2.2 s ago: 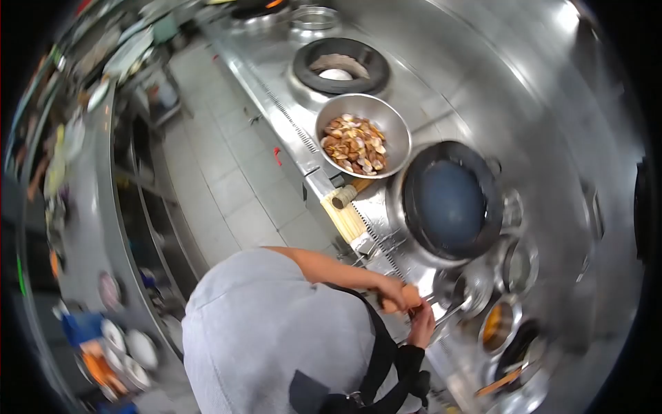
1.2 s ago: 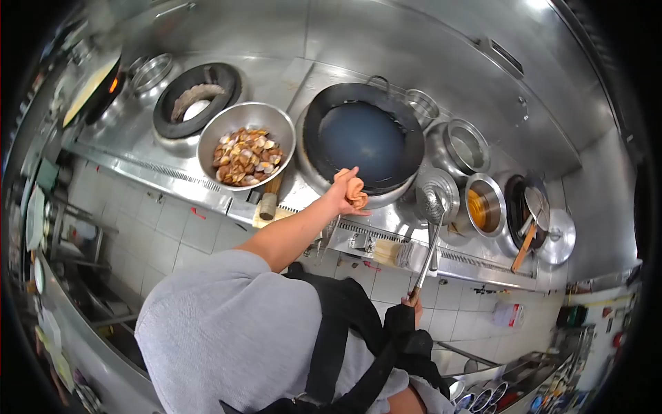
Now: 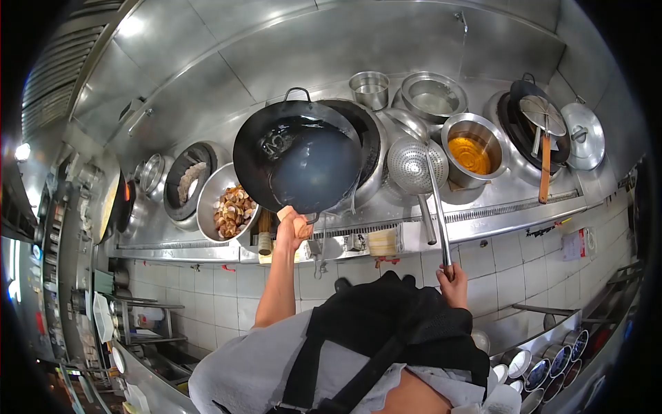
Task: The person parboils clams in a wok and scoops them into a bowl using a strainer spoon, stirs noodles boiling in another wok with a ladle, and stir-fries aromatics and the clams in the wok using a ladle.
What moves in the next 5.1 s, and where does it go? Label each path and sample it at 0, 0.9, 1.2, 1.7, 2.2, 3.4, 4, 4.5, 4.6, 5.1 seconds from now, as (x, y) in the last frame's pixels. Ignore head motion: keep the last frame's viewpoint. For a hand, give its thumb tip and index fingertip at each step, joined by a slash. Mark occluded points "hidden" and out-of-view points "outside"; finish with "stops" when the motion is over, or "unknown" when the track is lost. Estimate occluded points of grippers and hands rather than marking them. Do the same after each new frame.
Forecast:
black wok: (298, 156) (302, 151) (298, 151) (299, 150) (304, 142) (319, 149) stops
long steel ladle: (434, 188) (446, 218) (451, 217) (449, 204) (420, 199) (454, 101) (414, 108) (339, 174) (330, 181) (343, 143)
folded orange cloth: (295, 221) (287, 214) (286, 216) (289, 217) (292, 213) (310, 203) (309, 200) (283, 273) (277, 279) (279, 281)
left hand: (298, 213)/(298, 213) (290, 207)/(293, 209) (290, 209)/(293, 212) (294, 211)/(296, 212) (298, 209)/(297, 209) (310, 194)/(309, 194) (310, 187)/(312, 193) (278, 261)/(292, 266) (272, 270)/(286, 273) (283, 280)/(290, 277)
right hand: (439, 272)/(441, 270) (432, 299)/(434, 297) (440, 297)/(442, 295) (443, 290)/(445, 287) (437, 279)/(440, 275) (449, 134)/(452, 136) (438, 112)/(429, 112) (385, 206)/(365, 204) (372, 219)/(355, 216) (360, 198)/(360, 196)

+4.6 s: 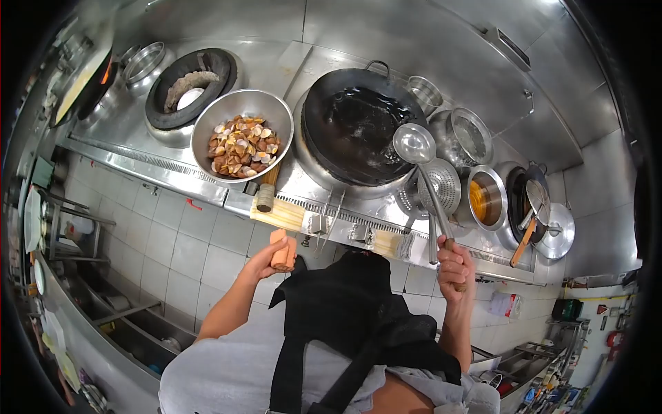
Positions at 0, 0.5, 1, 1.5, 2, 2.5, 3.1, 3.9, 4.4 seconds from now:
long steel ladle: (431, 191) (436, 155) (485, 159) (503, 164) (468, 184) (412, 173) (473, 194) (454, 227) (455, 202)
folded orange cloth: (283, 250) (287, 253) (274, 282) (307, 253) (290, 241) (294, 237) (366, 188) (330, 197) (345, 190)
left hand: (284, 239)/(294, 246) (295, 255)/(298, 252) (280, 279)/(278, 275) (315, 253)/(314, 244) (296, 242)/(299, 236) (300, 237)/(303, 232) (371, 176)/(373, 181) (337, 190)/(338, 195) (353, 187)/(353, 190)
right hand: (458, 245)/(448, 238) (427, 211)/(423, 207) (492, 172)/(489, 171) (519, 183)/(514, 179) (491, 233)/(483, 224) (438, 214)/(427, 209) (451, 264)/(454, 254) (430, 296)/(433, 291) (444, 259)/(445, 252)

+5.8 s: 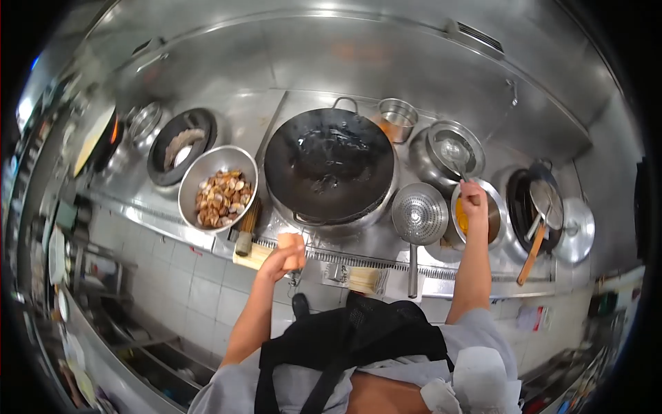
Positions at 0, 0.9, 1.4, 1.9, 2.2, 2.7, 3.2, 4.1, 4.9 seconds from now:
black wok: (330, 166) (330, 166) (330, 166) (330, 166) (330, 166) (328, 164) (317, 167) (378, 202) (322, 169)
long steel ladle: (461, 174) (405, 207) (376, 213) (387, 183) (402, 204) (394, 257) (426, 268) (413, 250) (450, 246)
folded orange cloth: (291, 250) (262, 284) (287, 296) (262, 303) (276, 259) (306, 227) (280, 234) (302, 286) (293, 239)
left hand: (297, 245)/(298, 242) (268, 282)/(272, 279) (295, 300)/(297, 291) (261, 297)/(267, 292) (276, 254)/(283, 254) (309, 216)/(313, 221) (285, 225)/(289, 230) (313, 289)/(295, 272) (296, 228)/(300, 234)
right hand: (468, 179)/(462, 180) (445, 240)/(424, 234) (397, 271)/(387, 257) (401, 267)/(401, 244) (404, 288)/(408, 267) (369, 336)/(378, 321) (401, 341)/(407, 327) (404, 307)/(414, 295) (431, 283)/(431, 284)

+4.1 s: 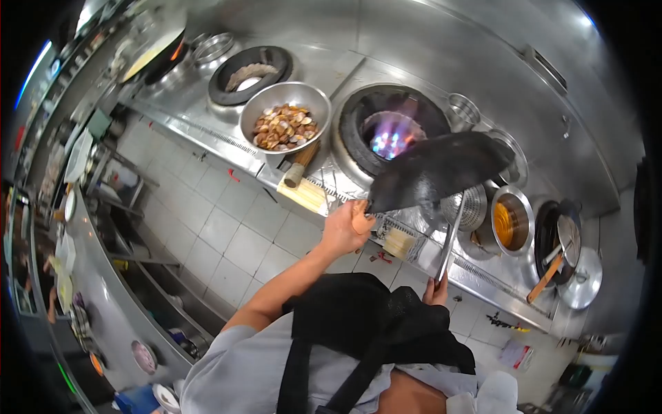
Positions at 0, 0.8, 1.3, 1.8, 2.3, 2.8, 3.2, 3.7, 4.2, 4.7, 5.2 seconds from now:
black wok: (440, 170) (391, 129) stops
long steel ladle: (455, 226) (494, 226) (505, 248) (495, 219) (490, 161) (515, 248) (524, 223) (533, 154) (458, 193) (376, 211) (376, 208)
folded orange cloth: (361, 216) (355, 177) (367, 167) (343, 204) (358, 265) (395, 279) (398, 280) (371, 267) (281, 293) (223, 292) (165, 354)
left hand: (370, 222)/(358, 200) (361, 168)/(363, 174) (372, 158)/(374, 163) (350, 206)/(354, 201) (351, 271)/(359, 257) (390, 286)/(395, 272) (395, 283)/(397, 276) (370, 274)/(370, 265) (289, 284)/(289, 289) (211, 278)/(221, 276) (152, 356)/(157, 348)
right hand: (432, 278)/(443, 270) (470, 255)/(469, 257) (496, 266)/(493, 269) (485, 268)/(480, 251) (472, 223)/(483, 209) (502, 278)/(502, 281) (520, 276)/(514, 263) (528, 240)/(524, 222) (445, 254)/(447, 243) (332, 246)/(335, 247) (268, 235)/(274, 238)

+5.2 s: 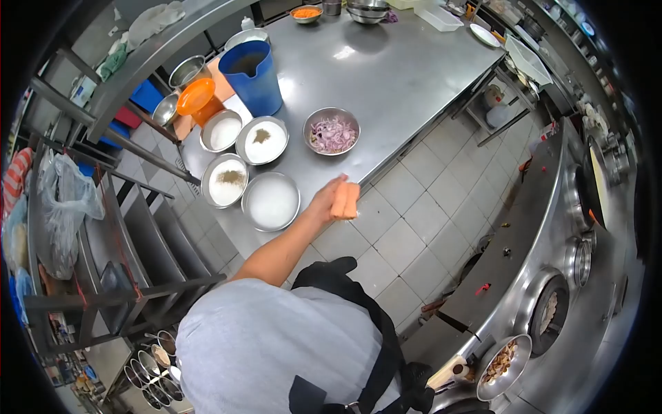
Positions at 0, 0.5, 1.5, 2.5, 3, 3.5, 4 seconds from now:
long steel ladle: outside outside outside outside outside outside (135, 380)
folded orange cloth: (345, 200) (346, 189) hidden outside (436, 406) outside outside
small steel bowl: (332, 131) (360, 143) outside outside outside outside outside
left hand: (344, 175)/(353, 184) (356, 167)/(358, 173) outside outside outside/(444, 411) outside outside
right hand: (432, 360)/(427, 363) outside outside outside outside outside (148, 379)/(149, 376)

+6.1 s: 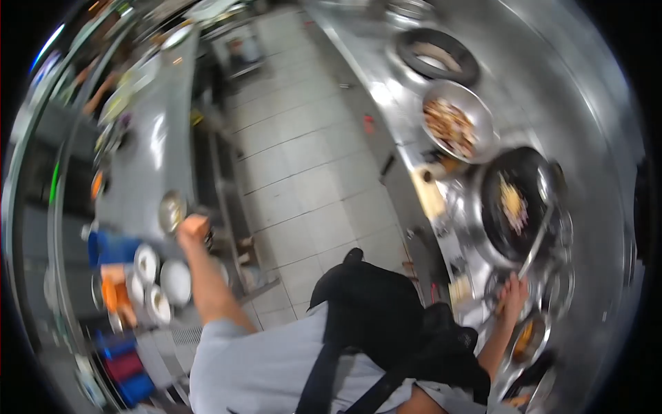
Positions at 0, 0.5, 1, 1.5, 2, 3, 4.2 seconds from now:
long steel ladle: (538, 238) (531, 252) (513, 246) (521, 239) (538, 243) (523, 251) (521, 233)
folded orange cloth: (195, 227) (369, 244) (422, 214) (442, 144) (438, 179) (421, 212) (414, 145)
small steel bowl: (173, 212) (169, 228) (169, 228) (169, 228) (169, 228) (169, 228) hidden
left hand: (180, 224)/(191, 234) (360, 225)/(371, 228) (424, 197)/(434, 212) (446, 129)/(447, 136) (442, 165)/(450, 172) (422, 186)/(433, 203) (428, 131)/(427, 135)
right hand: (514, 275)/(515, 275) (513, 291)/(524, 278) (493, 300)/(505, 288) (502, 285)/(517, 274) (513, 276)/(525, 269) (504, 308)/(515, 294) (496, 269)/(508, 266)

